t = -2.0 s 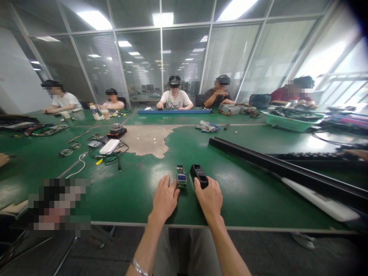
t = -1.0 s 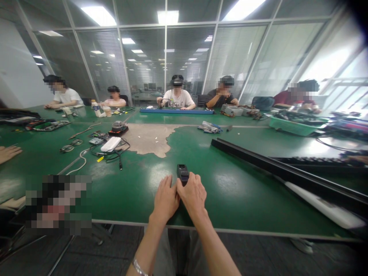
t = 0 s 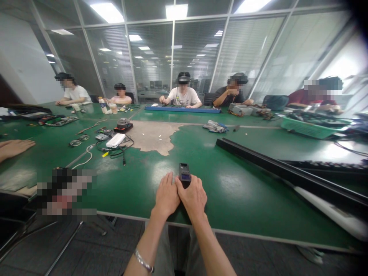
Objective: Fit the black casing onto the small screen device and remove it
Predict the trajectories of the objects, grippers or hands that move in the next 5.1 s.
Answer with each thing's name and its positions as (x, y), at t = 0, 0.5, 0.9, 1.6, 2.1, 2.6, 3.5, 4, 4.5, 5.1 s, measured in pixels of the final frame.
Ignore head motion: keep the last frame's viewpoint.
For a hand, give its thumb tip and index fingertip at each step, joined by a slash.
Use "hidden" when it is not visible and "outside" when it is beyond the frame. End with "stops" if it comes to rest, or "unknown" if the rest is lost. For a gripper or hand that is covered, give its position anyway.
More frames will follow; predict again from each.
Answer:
black plastic casing: (185, 176) (185, 175) (185, 174) (188, 169) (200, 171) (205, 176) (204, 176) (204, 178) (199, 175) (188, 171)
right hand: (180, 178)/(189, 178) (181, 178)/(188, 180) (181, 177)/(187, 178) (184, 173)/(191, 173) (197, 174)/(204, 174) (202, 178)/(210, 179) (202, 181)/(210, 178) (203, 182)/(209, 180) (199, 177)/(203, 176) (185, 173)/(191, 174)

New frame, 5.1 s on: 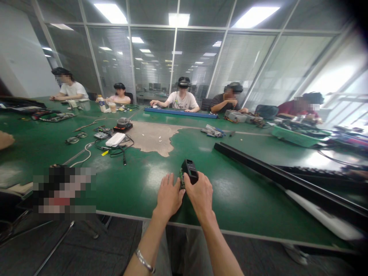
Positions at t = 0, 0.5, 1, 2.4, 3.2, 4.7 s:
black plastic casing: (190, 172) (187, 173) (186, 176) (188, 173) (200, 171) (203, 177)
right hand: (188, 174)/(194, 175) (184, 177)/(190, 177) (182, 180)/(189, 182) (185, 176)/(191, 176) (196, 175)/(202, 175) (197, 181)/(213, 178)

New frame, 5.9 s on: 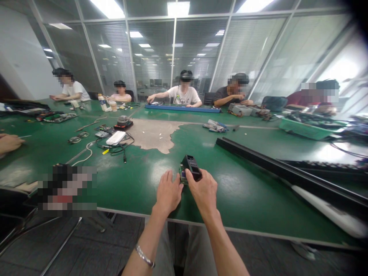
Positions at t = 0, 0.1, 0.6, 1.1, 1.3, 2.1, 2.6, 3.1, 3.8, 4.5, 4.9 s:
black plastic casing: (193, 168) (191, 169) (185, 172) (184, 172) (184, 172) (185, 173) (185, 171) (187, 168) (200, 169) (202, 174) (202, 174)
right hand: (189, 170)/(195, 172) (187, 170)/(193, 172) (182, 174)/(189, 178) (180, 174)/(190, 172) (181, 175)/(189, 174) (182, 175)/(188, 178) (182, 174)/(188, 176) (184, 173)/(190, 173) (196, 172)/(203, 173) (200, 179)/(207, 179) (198, 179)/(212, 174)

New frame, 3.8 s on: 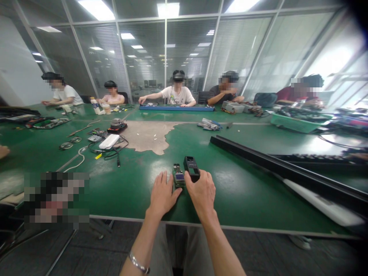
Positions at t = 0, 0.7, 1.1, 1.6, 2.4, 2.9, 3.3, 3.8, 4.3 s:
black plastic casing: (192, 169) (195, 173) (195, 174) (194, 174) (183, 169) (179, 174) (179, 174) (180, 173) (179, 171)
left hand: (180, 188)/(173, 175) (178, 186)/(174, 174) (179, 186)/(173, 174) (178, 185)/(174, 174) (177, 186)/(174, 174) (174, 189)/(171, 175) stops
right hand: (189, 172)/(196, 173) (193, 179)/(200, 178) (191, 179)/(205, 173) (192, 179)/(198, 178) (179, 173)/(185, 173) (176, 178)/(182, 180) (175, 179)/(183, 177) (175, 177)/(182, 180) (176, 175)/(182, 176)

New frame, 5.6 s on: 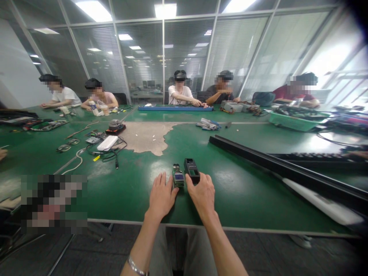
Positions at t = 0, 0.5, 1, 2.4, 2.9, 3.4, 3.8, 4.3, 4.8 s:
black plastic casing: (192, 171) (191, 174) (192, 174) (188, 169) (178, 170) (178, 174) stops
right hand: (189, 175)/(195, 175) (189, 178)/(194, 178) (188, 180)/(196, 177) (186, 174)/(191, 172) (177, 175)/(182, 175) (176, 180)/(182, 182) (174, 180)/(184, 177) (176, 179)/(181, 181) (175, 178)/(180, 180)

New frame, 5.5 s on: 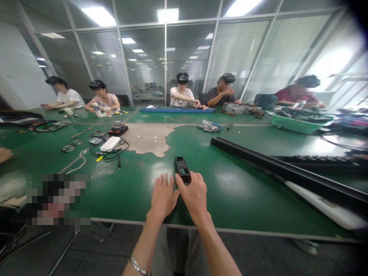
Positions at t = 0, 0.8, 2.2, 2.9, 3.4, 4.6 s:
black plastic casing: (183, 170) (196, 173) (195, 176) (185, 168) (179, 170) (180, 175)
right hand: (180, 175)/(185, 175) (192, 178)/(198, 178) (192, 180)/(198, 180) (182, 171)/(187, 172) (176, 173)/(182, 175) (181, 183)/(188, 177)

